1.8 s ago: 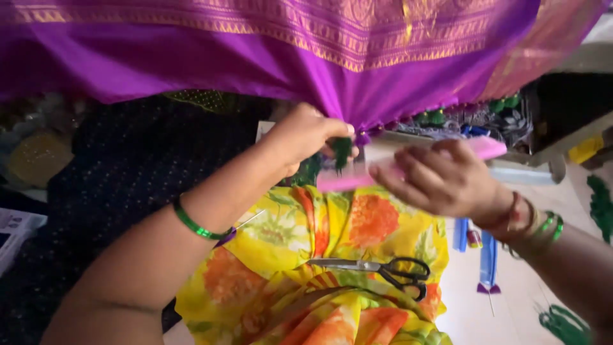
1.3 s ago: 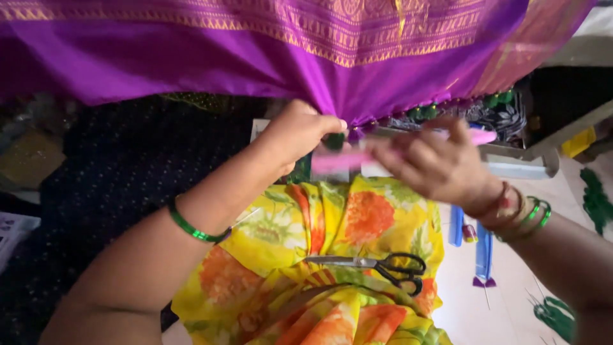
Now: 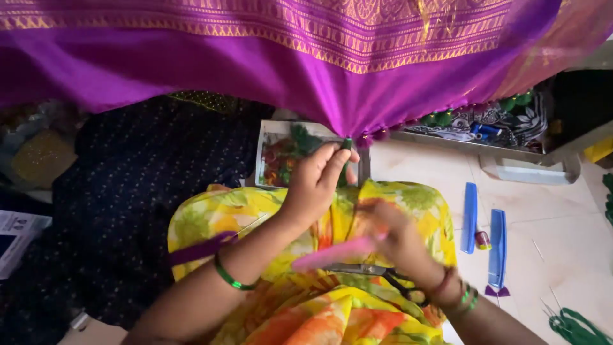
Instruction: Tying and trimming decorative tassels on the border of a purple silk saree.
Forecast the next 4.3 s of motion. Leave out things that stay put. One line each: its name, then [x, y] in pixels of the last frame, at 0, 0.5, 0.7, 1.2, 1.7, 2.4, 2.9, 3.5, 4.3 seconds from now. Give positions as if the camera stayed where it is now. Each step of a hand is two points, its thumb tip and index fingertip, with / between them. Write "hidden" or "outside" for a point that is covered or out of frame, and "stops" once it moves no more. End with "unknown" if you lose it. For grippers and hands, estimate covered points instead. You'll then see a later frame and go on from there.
pink comb: [343, 251] [328, 248] stops
purple silk saree with gold border: [350, 59] [338, 64] [334, 66] [345, 58] [335, 50] stops
green tassel thread bundle: [345, 158] [337, 159] [334, 173] [338, 167] [336, 158] [332, 150] hidden hidden hidden
gold thread strand: hidden hidden hidden hidden hidden hidden hidden [406, 13] outside
left hand: [347, 154]/[355, 159] [331, 141]/[338, 137] [346, 147]/[343, 158] [342, 147]/[341, 139] [341, 140]/[347, 139] [345, 138]/[345, 134] stops
right hand: [359, 232]/[358, 217] [348, 148]/[337, 159] [346, 155]/[344, 155] [357, 147]/[343, 147] [406, 118]/[407, 124] [438, 13]/[431, 12] outside [421, 5]/[421, 9] outside

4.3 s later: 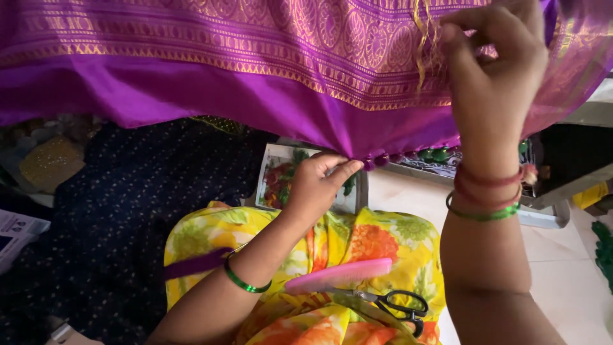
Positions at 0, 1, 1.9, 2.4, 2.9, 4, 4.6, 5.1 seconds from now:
purple silk saree with gold border: [354, 86] [350, 82] [347, 87] [350, 88] [349, 89] [339, 81] [356, 86] [349, 88]
green tassel thread bundle: hidden [355, 174] [357, 179] [361, 180] [356, 178] [343, 169] [341, 176] [337, 173]
gold thread strand: [431, 43] [367, 185] [354, 191] [360, 201] [368, 206] hidden hidden hidden
left hand: [359, 166]/[357, 165] [347, 159]/[354, 159] [353, 167]/[362, 165] [355, 162]/[364, 163] [353, 161]/[362, 164] [353, 168]/[351, 157] [354, 176]/[355, 172] [349, 176]/[348, 167]
right hand: [459, 34]/[456, 30] [404, 212]/[400, 213] [372, 224]/[366, 182] [396, 242]/[395, 205] [401, 223]/[397, 206] [348, 145]/[343, 137] [374, 196]/[365, 191] [349, 156]/[343, 147]

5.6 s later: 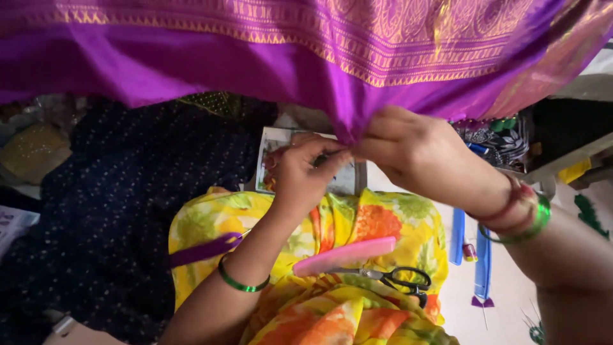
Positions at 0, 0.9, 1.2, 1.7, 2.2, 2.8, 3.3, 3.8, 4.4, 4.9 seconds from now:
green tassel thread bundle: [328, 156] [338, 154] [356, 156] [347, 156] [329, 159] [343, 158] [361, 172] [357, 160] [360, 159] [346, 158]
left hand: [349, 155]/[346, 151] [353, 153]/[346, 146] [329, 124]/[331, 135] [344, 144]/[338, 142] [352, 155]/[349, 149] [340, 147]/[340, 147] [344, 158]/[344, 157] [355, 171]/[353, 163] [343, 150]/[353, 134] [333, 130]/[324, 110]
right hand: [376, 159]/[353, 150] [365, 141]/[361, 145] [361, 141]/[360, 146] [356, 143]/[356, 146] [370, 160]/[364, 154] [357, 155]/[346, 142] [364, 166]/[362, 150] [374, 142]/[379, 139] [372, 151]/[373, 146] [361, 158]/[363, 151]

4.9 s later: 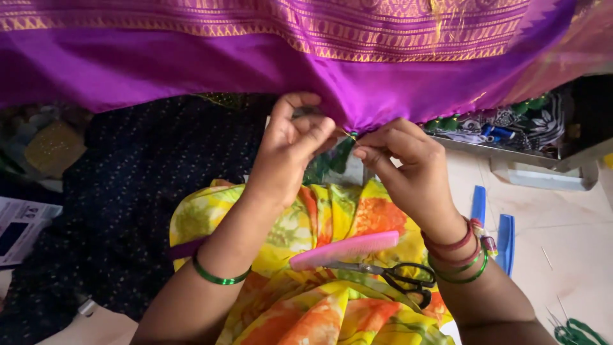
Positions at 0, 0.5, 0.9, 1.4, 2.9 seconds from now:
gold thread strand: [346, 133] [344, 135] [339, 133] [348, 137] [365, 143]
left hand: [329, 125]/[319, 103] [321, 152]/[335, 134] [326, 130]/[318, 131] [331, 142]/[326, 145] [355, 151]/[348, 144]
right hand: [358, 154]/[360, 146] [357, 149]/[360, 140] [368, 147]/[353, 138] [366, 151]/[361, 138] [379, 141]/[380, 139]

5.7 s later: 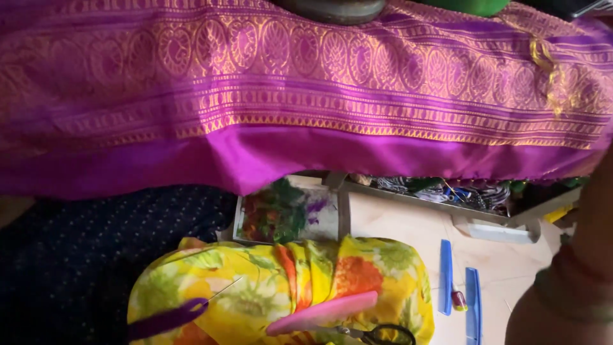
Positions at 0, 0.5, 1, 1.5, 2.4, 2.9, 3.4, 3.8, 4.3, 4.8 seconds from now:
black-handled scissors: [354, 334] [354, 334] [354, 334] outside [478, 301] [491, 309] [489, 297] [493, 281] [511, 264] [481, 244]
purple silk saree with gold border: [311, 107] [311, 107] [311, 107] [395, 110] [391, 100] [397, 109] [400, 111] [398, 113] [403, 116] [402, 120]
green tassel thread bundle: hidden [432, 217] [432, 217] [416, 198] [402, 186] [405, 208] [408, 206] [404, 205] [400, 205] [395, 213]
gold thread strand: [448, 189] [448, 189] [448, 189] [440, 205] [427, 211] [419, 214] [419, 217] hidden hidden hidden

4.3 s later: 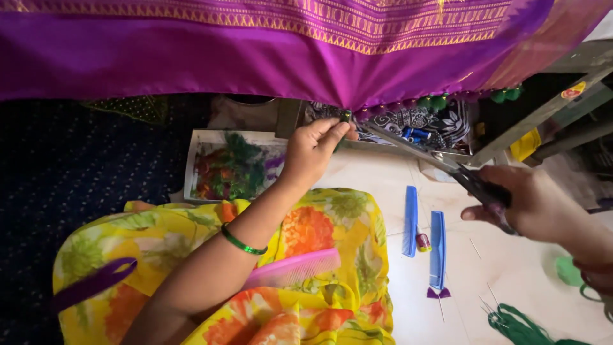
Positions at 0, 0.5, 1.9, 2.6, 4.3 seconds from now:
pink comb: [285, 268] [285, 268] [285, 268] [285, 268] [295, 276]
black-handled scissors: [443, 166] [408, 143] [314, 290] [314, 290] [309, 283]
purple silk saree with gold border: [345, 40] [344, 44] [295, 65] [295, 65] hidden
green tassel thread bundle: [344, 132] [340, 143] [296, 166] hidden hidden
left hand: [346, 127]/[352, 130] [344, 136]/[352, 142] [282, 149]/[293, 148] [311, 210]/[306, 184] unknown
right hand: [462, 217]/[482, 194] [420, 194]/[445, 159] [317, 193]/[305, 180] [311, 194]/[307, 188] [316, 271]/[311, 266]

